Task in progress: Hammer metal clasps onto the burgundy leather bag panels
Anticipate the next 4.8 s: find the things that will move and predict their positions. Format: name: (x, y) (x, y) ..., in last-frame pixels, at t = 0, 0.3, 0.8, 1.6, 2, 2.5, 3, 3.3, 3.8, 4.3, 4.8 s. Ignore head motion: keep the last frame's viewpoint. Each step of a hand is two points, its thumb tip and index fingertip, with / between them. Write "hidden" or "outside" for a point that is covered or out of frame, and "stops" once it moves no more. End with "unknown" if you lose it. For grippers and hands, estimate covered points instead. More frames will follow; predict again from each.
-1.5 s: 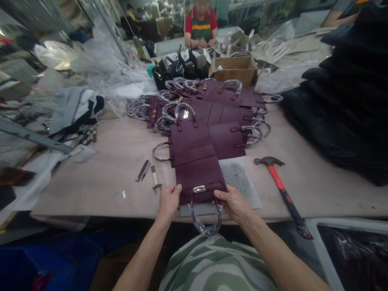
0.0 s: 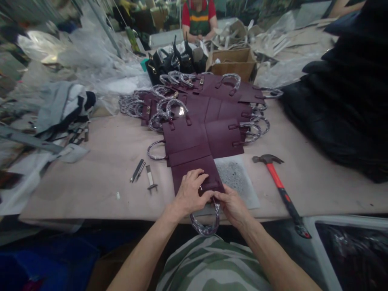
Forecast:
silver two-pronged punch: (150, 178) (150, 178) (150, 178) (150, 168) (189, 172) (191, 173) (195, 172) (195, 172) (192, 171) (198, 173) (206, 184)
left hand: (210, 191)/(209, 176) (212, 193)/(210, 178) (190, 177)/(191, 173) (160, 170)/(155, 173) (198, 174)/(193, 172) (199, 176)/(196, 174) (203, 178)/(202, 175) (203, 178)/(203, 175) (202, 177)/(202, 175) (204, 181)/(205, 177) (209, 187)/(211, 183)
right hand: (213, 194)/(210, 184) (213, 195)/(210, 186) (209, 193)/(208, 186) (208, 192)/(207, 186) (208, 191)/(207, 186) (209, 189)/(206, 184) (209, 189)/(207, 185) (209, 191)/(207, 186) (208, 193)/(208, 192) (209, 194)/(208, 193) (222, 205)/(223, 212)

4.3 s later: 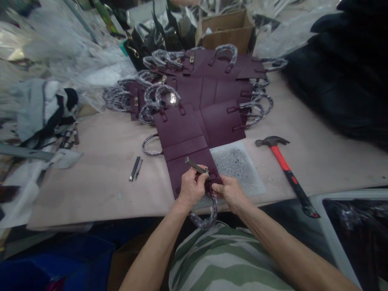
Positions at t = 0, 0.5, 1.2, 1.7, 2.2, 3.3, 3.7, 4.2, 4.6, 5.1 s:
claw hammer with red and black handle: (285, 167) (285, 167) (289, 169) (309, 162) (292, 193) (279, 172) stops
silver two-pronged punch: (197, 167) (207, 176) (211, 175) (215, 174) (215, 176) (168, 163) (149, 173) (150, 178) stops
left hand: (205, 174)/(206, 170) (210, 179)/(213, 175) (213, 181)/(215, 177) (213, 181)/(215, 179) (213, 181)/(215, 181) (173, 165)/(179, 166) (155, 182)/(153, 183) (183, 193)/(187, 193) (177, 198)/(185, 199) (178, 197)/(188, 194)
right hand: (211, 187)/(211, 185) (226, 197)/(228, 203) (290, 173)/(289, 170) (296, 169)/(290, 176) (276, 207)/(291, 211) (217, 189)/(213, 176) (214, 183)/(209, 178) (212, 182)/(209, 184) (218, 182)/(212, 187) (219, 181)/(210, 182)

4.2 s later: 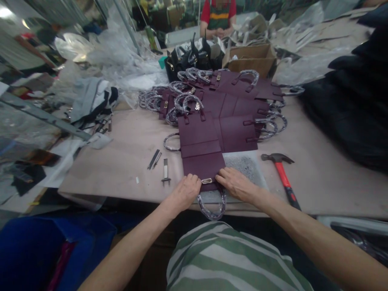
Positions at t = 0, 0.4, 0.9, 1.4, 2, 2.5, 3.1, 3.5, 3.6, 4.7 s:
dark flat metal punch: (153, 158) (153, 158) (153, 158) (153, 158) (153, 158) (153, 157) (177, 165) (185, 168) (187, 169) (195, 175)
left hand: (195, 186)/(198, 186) (189, 188)/(195, 192) (190, 188)/(200, 187) (182, 181)/(186, 176) (152, 159)/(149, 160) (154, 164)/(152, 163) (182, 168)/(178, 166) (191, 172)/(189, 169) (192, 173)/(190, 169) (200, 178)/(199, 174)
right hand: (222, 181)/(219, 183) (228, 182)/(222, 186) (229, 180)/(220, 181) (230, 178)/(223, 177) stops

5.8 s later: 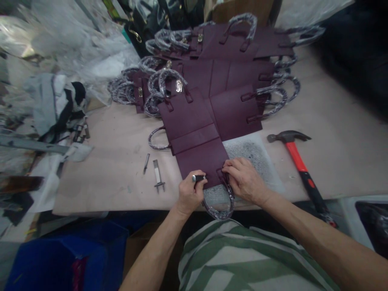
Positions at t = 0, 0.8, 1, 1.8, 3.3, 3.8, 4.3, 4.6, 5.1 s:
claw hammer with red and black handle: (301, 168) (301, 168) (301, 168) (301, 168) (303, 168) (325, 156) (275, 158) (254, 160) (231, 163)
dark flat metal punch: (199, 178) (198, 178) (198, 180) (193, 180) (207, 176) (209, 174) (211, 172) (210, 171) (186, 169)
left hand: (203, 179)/(204, 177) (202, 179)/(203, 177) (203, 180)/(202, 177) (201, 180)/(200, 177) (210, 179)/(211, 177) (211, 179)/(212, 177) (210, 179)/(212, 177) (211, 179)/(212, 177) (195, 172)/(193, 169)
right hand: (231, 175)/(223, 173) (250, 168)/(247, 162) (283, 165)/(285, 159) (227, 173)/(222, 168) (292, 167)/(299, 161) (307, 164)/(308, 175) unknown

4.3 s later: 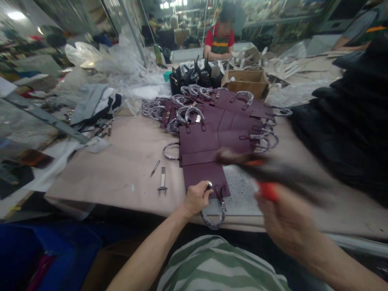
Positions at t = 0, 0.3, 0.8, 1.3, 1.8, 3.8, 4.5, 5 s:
claw hammer with red and black handle: (258, 180) (245, 180) (227, 183) (227, 182) (228, 182) (226, 182) (230, 183) (230, 183)
dark flat metal punch: (210, 185) (209, 185) (192, 177) (196, 186) (203, 188) (167, 170) (173, 180) (173, 180)
thin round metal punch: (155, 168) (155, 168) (155, 168) (155, 168) (155, 168) (155, 168) (158, 164) (200, 181)
left hand: (209, 190)/(211, 189) (210, 190)/(211, 189) (200, 180)/(197, 179) (201, 187)/(201, 185) (204, 190)/(206, 188) (177, 170)/(174, 169) (164, 168)/(160, 169) (203, 182)/(202, 182)

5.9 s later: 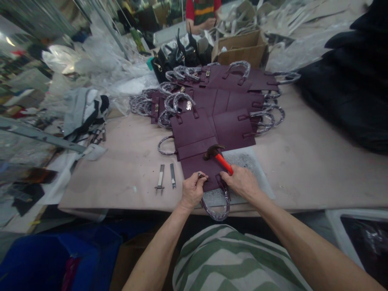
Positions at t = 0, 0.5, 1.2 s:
claw hammer with red and black handle: (232, 173) (235, 167) (242, 190)
right hand: (223, 172)/(230, 174) (232, 164)/(235, 176) (241, 193)/(249, 200)

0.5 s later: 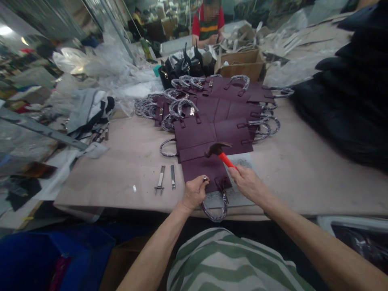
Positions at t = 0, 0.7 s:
claw hammer with red and black handle: (234, 170) (239, 190)
right hand: (231, 166)/(234, 178) (239, 193)/(246, 200)

